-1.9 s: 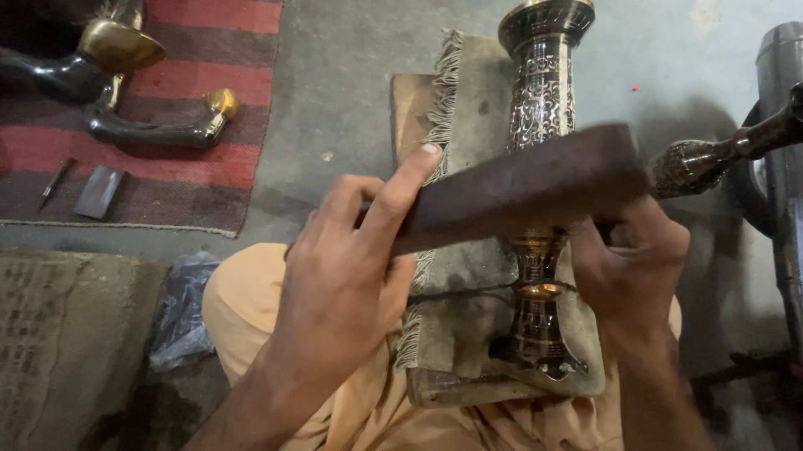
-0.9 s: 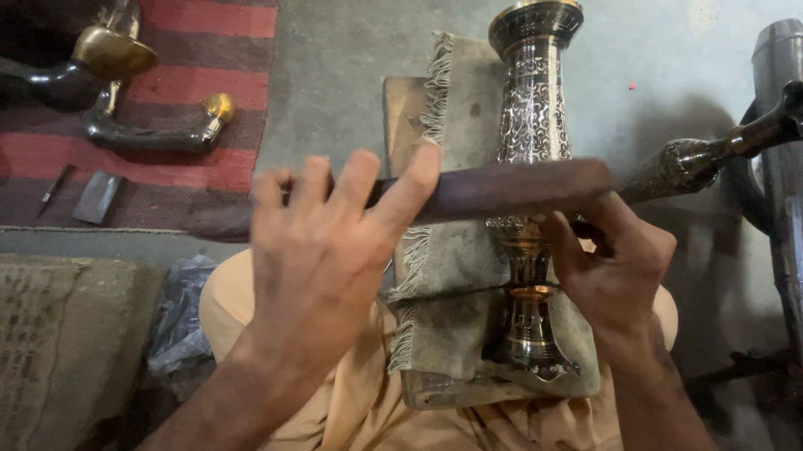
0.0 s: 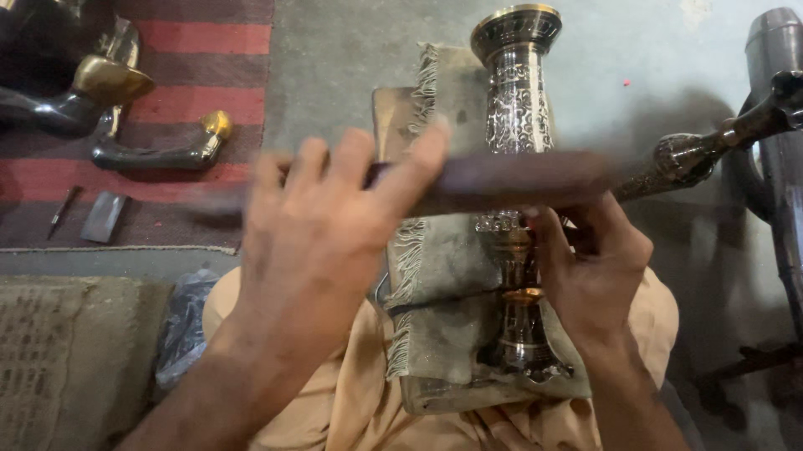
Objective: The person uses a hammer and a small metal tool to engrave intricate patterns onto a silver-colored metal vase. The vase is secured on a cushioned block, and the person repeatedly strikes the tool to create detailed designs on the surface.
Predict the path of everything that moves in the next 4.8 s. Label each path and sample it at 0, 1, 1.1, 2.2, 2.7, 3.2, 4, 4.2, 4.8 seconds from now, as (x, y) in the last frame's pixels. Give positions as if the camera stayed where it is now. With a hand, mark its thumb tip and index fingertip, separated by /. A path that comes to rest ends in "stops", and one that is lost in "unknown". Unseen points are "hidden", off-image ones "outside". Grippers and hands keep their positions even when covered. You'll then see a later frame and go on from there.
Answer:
dark wooden mallet stick: (401, 190) (480, 154) (497, 142) (408, 174) (477, 155) (529, 132) (459, 163) (557, 128) (477, 149)
small metal engraving chisel: hidden (576, 198) (577, 199) (584, 230) (590, 229) (590, 220) (591, 207) (591, 203) (593, 216)
left hand: (378, 201)/(431, 132) (421, 193)/(484, 86) (415, 179)/(499, 91) (405, 164)/(468, 116) (412, 155)/(484, 103) (443, 134)/(531, 62) (422, 163)/(483, 110) (456, 154)/(552, 62) (463, 148)/(543, 91)
right hand: (535, 205)/(548, 176) (557, 200)/(576, 177) (559, 198)/(577, 178) (551, 208)/(565, 181) (560, 202)/(565, 185) (565, 200)/(570, 189) (574, 210)/(590, 198) (574, 210)/(595, 193) (574, 207)/(585, 193)

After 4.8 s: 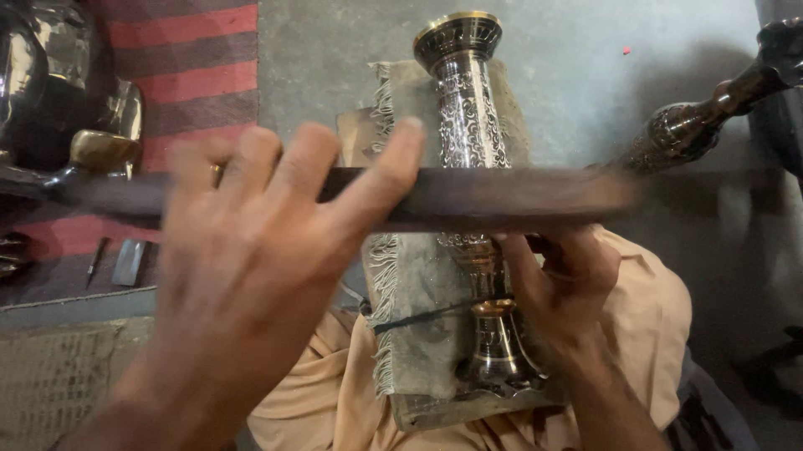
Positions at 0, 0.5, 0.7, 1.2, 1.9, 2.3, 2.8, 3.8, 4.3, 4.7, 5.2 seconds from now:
dark wooden mallet stick: (351, 198) (403, 192) (399, 185) (408, 176) (394, 212) (464, 168) (353, 188) (411, 179) (438, 164) (313, 177) (284, 301)
small metal engraving chisel: (527, 230) (533, 240) (532, 239) hidden hidden (548, 221) hidden hidden hidden (542, 199) (493, 185)
left hand: (344, 197)/(402, 134) (345, 193)/(403, 135) (344, 190)/(398, 131) (357, 196)/(420, 99) (357, 236)/(389, 166) (397, 165)/(469, 83) (369, 185)/(430, 125) (374, 174)/(454, 116) (384, 195)/(464, 97) (321, 176)/(396, 116) (378, 301)/(338, 265)
right hand: (507, 223)/(515, 208) (510, 224)/(511, 209) (514, 226)/(514, 207) (514, 215)/(524, 193) (532, 224)/(535, 204) (530, 227)/(535, 216) (530, 229)/(535, 209) (537, 228)/(528, 218) (539, 218)/(541, 200) (533, 213)/(530, 198) (500, 218)/(484, 190)

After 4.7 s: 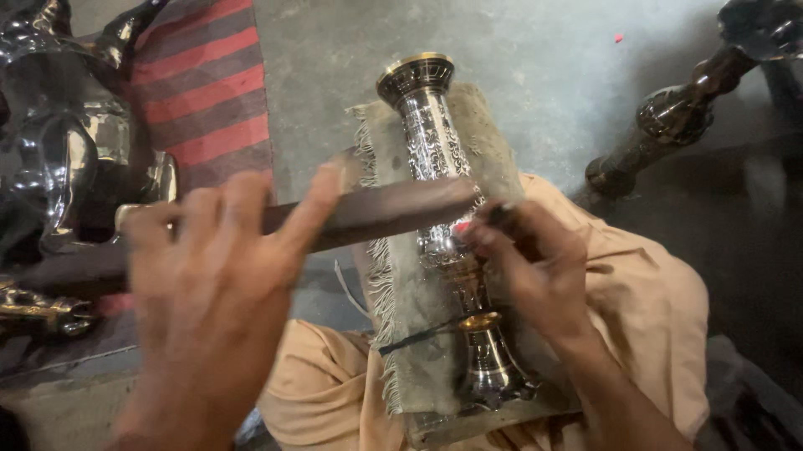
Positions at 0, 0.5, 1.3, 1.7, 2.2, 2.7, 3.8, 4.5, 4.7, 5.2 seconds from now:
dark wooden mallet stick: (257, 238) (271, 337) (320, 294) (310, 287) (310, 281) (306, 266) (294, 253) (311, 286) (336, 275) (325, 288)
small metal engraving chisel: (492, 218) (446, 211) (437, 213) (433, 214) (433, 215) (433, 216) (435, 226) (458, 225) stops
left hand: (269, 234)/(319, 178) (357, 328)/(316, 300) (314, 316)/(286, 256) (306, 317)/(283, 257) (306, 307)/(285, 243) (308, 296)/(280, 234) (306, 289)/(279, 228) (365, 309)/(328, 275) (344, 314)/(306, 260) (325, 300)/(309, 247)
right hand: (485, 231)/(480, 218) (455, 240)/(439, 216) (451, 245)/(425, 236) (446, 235)/(427, 221) (444, 238)/(422, 224) (445, 234)/(430, 222) (450, 244)/(430, 235) (467, 243)/(446, 231) (467, 241)/(445, 229) (473, 249)/(447, 248)

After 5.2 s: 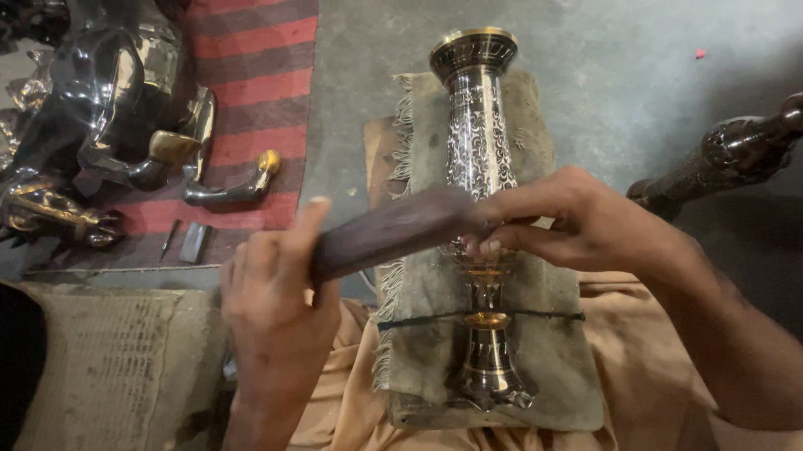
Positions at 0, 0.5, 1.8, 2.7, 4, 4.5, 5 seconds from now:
dark wooden mallet stick: (339, 251) (349, 235) (346, 215) (348, 238) (366, 199) (359, 212) (366, 204)
small metal engraving chisel: (487, 214) (486, 209) (489, 215) (514, 207) (512, 214) stops
left hand: (337, 262)/(331, 205) (340, 269)/(322, 201) (337, 243)/(331, 180) (371, 266)/(351, 203) (353, 246)/(347, 170) (355, 232)/(374, 154) (351, 208)/(377, 152)
right hand: (498, 243)/(470, 236) (490, 228)/(477, 213) (496, 229)/(475, 213) (511, 233)/(494, 223) (515, 231)/(502, 213) stops

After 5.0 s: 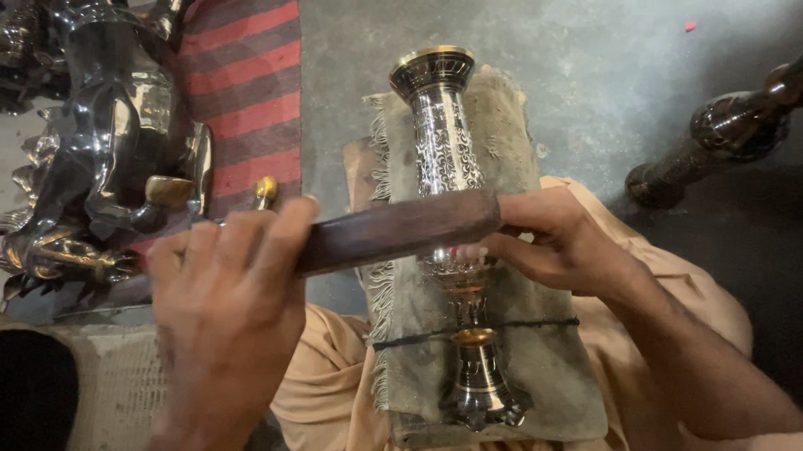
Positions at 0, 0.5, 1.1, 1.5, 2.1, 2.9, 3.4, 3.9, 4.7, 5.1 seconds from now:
dark wooden mallet stick: (307, 251) (316, 236) (312, 251) (307, 250) (341, 248) (351, 214) (361, 222) (345, 232) (355, 208) (363, 217)
small metal engraving chisel: (475, 236) (476, 236) (488, 230) (497, 226) (496, 226) (494, 226) hidden hidden (498, 227) (533, 199)
left hand: (298, 253)/(306, 202) (304, 258)/(310, 196) (308, 253)/(321, 193) (373, 288)/(343, 238) (324, 266)/(341, 189) (346, 269)/(331, 171) (334, 248)/(351, 178) (336, 247)/(350, 180) (337, 236)/(353, 165) (346, 226)/(369, 153)
right hand: (480, 248)/(464, 235) (478, 248)/(467, 248) (485, 247)/(476, 255) (494, 246)/(474, 233) (495, 249)/(484, 249) (493, 235)/(480, 237) (498, 239)/(488, 242) (497, 238)/(484, 238) (500, 237)/(484, 237) (501, 239)/(491, 246)

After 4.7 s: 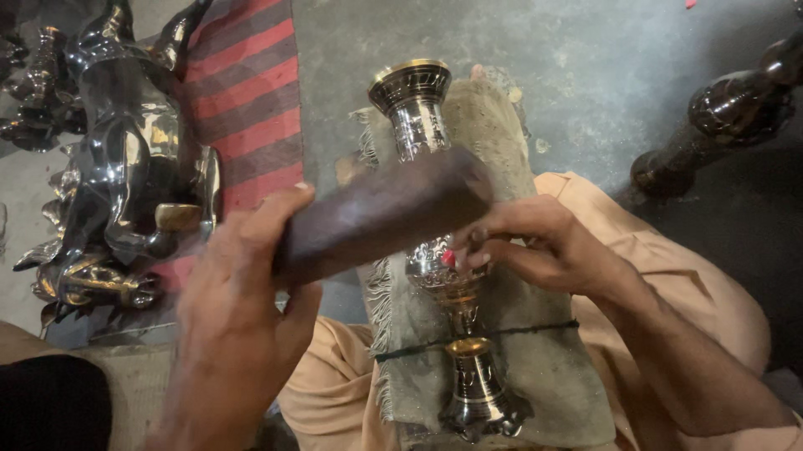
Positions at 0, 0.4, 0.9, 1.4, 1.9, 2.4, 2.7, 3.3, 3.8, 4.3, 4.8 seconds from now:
dark wooden mallet stick: (320, 238) (324, 248) (326, 298) (338, 351) (338, 351) (327, 356) (355, 350) (315, 321) (297, 317) (294, 319) (284, 311)
small metal engraving chisel: (476, 239) (507, 210) (551, 170) (563, 175) (597, 243) (433, 286) (366, 290) (356, 298) (392, 313) stops
engraved silver and black vase: (442, 236) (442, 236) (442, 236) (435, 239) (443, 247) (429, 249) stops
left hand: (307, 265)/(311, 199) (313, 256)/(321, 189) (330, 333)/(316, 291) (448, 394)/(434, 376) (508, 450)/(500, 447) (335, 370)/(307, 333) (332, 393)/(322, 370) (274, 380)/(224, 327) (242, 344)/(211, 316) (240, 350)/(218, 316) (228, 334)/(204, 313)
right hand: (478, 250)/(462, 251) (481, 251)/(470, 258) (546, 190)/(539, 179) (534, 168)/(554, 178) (586, 247)/(583, 229) (423, 298)/(422, 274) (364, 304)/(352, 277) (355, 304)/(347, 287) (372, 302)/(364, 272) (367, 301)/(362, 280) (367, 303)/(359, 283)

